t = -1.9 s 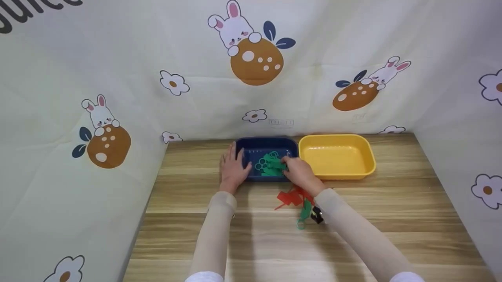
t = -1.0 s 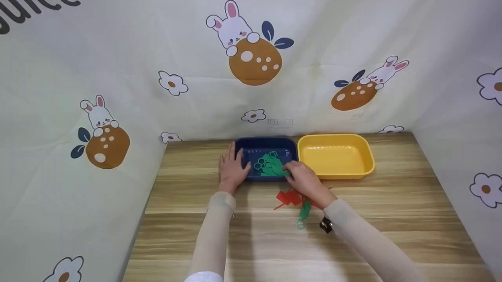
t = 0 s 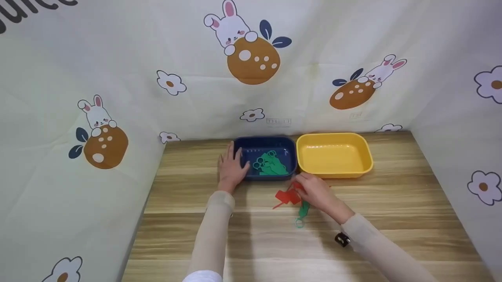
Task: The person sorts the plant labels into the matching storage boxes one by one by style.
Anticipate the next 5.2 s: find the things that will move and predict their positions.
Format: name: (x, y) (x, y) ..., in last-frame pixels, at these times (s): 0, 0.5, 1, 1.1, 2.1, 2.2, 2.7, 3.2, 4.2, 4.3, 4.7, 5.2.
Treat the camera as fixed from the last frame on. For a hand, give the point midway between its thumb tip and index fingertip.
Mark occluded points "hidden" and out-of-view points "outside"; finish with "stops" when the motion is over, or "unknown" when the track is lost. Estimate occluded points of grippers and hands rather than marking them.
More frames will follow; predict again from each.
green ring-top plant label: (303, 212) (303, 212) (302, 213) (303, 213) (301, 212) (300, 211) (299, 212) (294, 208) (276, 166) (273, 162) stops
right hand: (291, 188) (297, 205) (301, 211) (301, 211) (297, 209) (297, 208) (296, 206) (294, 206) (282, 177) (279, 171) (275, 161) (276, 169)

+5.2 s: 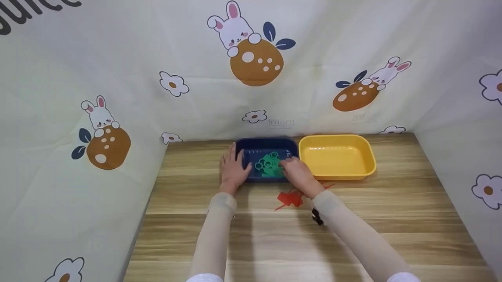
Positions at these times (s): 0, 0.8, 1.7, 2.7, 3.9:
right hand: (278, 171) (304, 160) (355, 153) (353, 155) (351, 156)

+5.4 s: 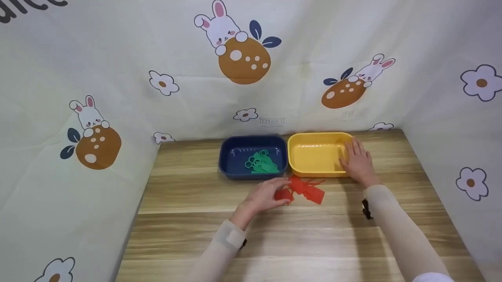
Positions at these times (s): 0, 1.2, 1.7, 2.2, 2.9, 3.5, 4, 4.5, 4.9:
red T-shaped plant label: hidden hidden hidden hidden hidden (310, 197) (316, 183) (313, 163) (312, 156)
left hand: (288, 193) (291, 200) (292, 201) (289, 204) (291, 203) (295, 204) (294, 186) (294, 167) (298, 161)

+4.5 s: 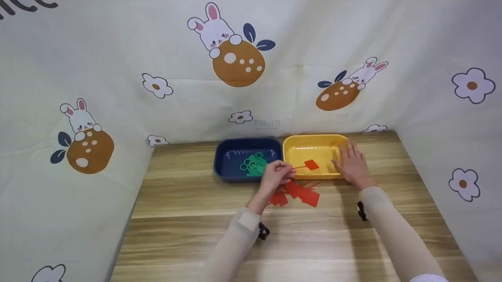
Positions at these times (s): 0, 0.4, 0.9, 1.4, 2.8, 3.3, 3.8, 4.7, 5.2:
left hand: (289, 169) (293, 164) (298, 169) (297, 171) (284, 193) (276, 198) (271, 202) (265, 207) (264, 205)

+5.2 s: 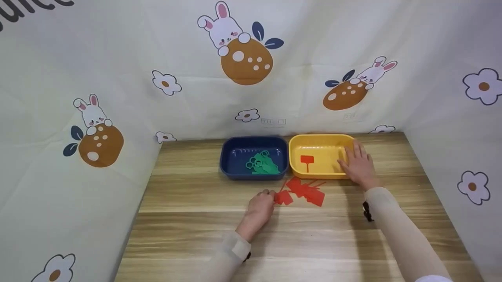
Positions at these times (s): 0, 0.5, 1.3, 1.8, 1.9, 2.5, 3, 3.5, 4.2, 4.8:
red T-shaped plant label: (285, 199) (286, 201) (286, 204) (286, 207) (286, 206) (291, 193) (296, 187) (297, 174) (309, 161) (315, 156)
left hand: (269, 203) (270, 204) (268, 206) (268, 209) (268, 208) (274, 198) (281, 190) (284, 182) (292, 167) (299, 163)

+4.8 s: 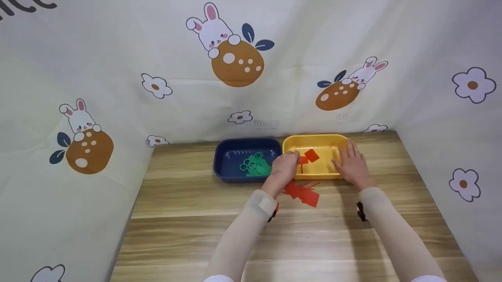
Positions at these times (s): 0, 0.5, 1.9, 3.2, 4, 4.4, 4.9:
red T-shaped plant label: (309, 157) (310, 163) (308, 168) stops
left hand: (293, 165) (294, 169) (283, 168) (272, 196) (263, 197) (262, 196) (259, 196)

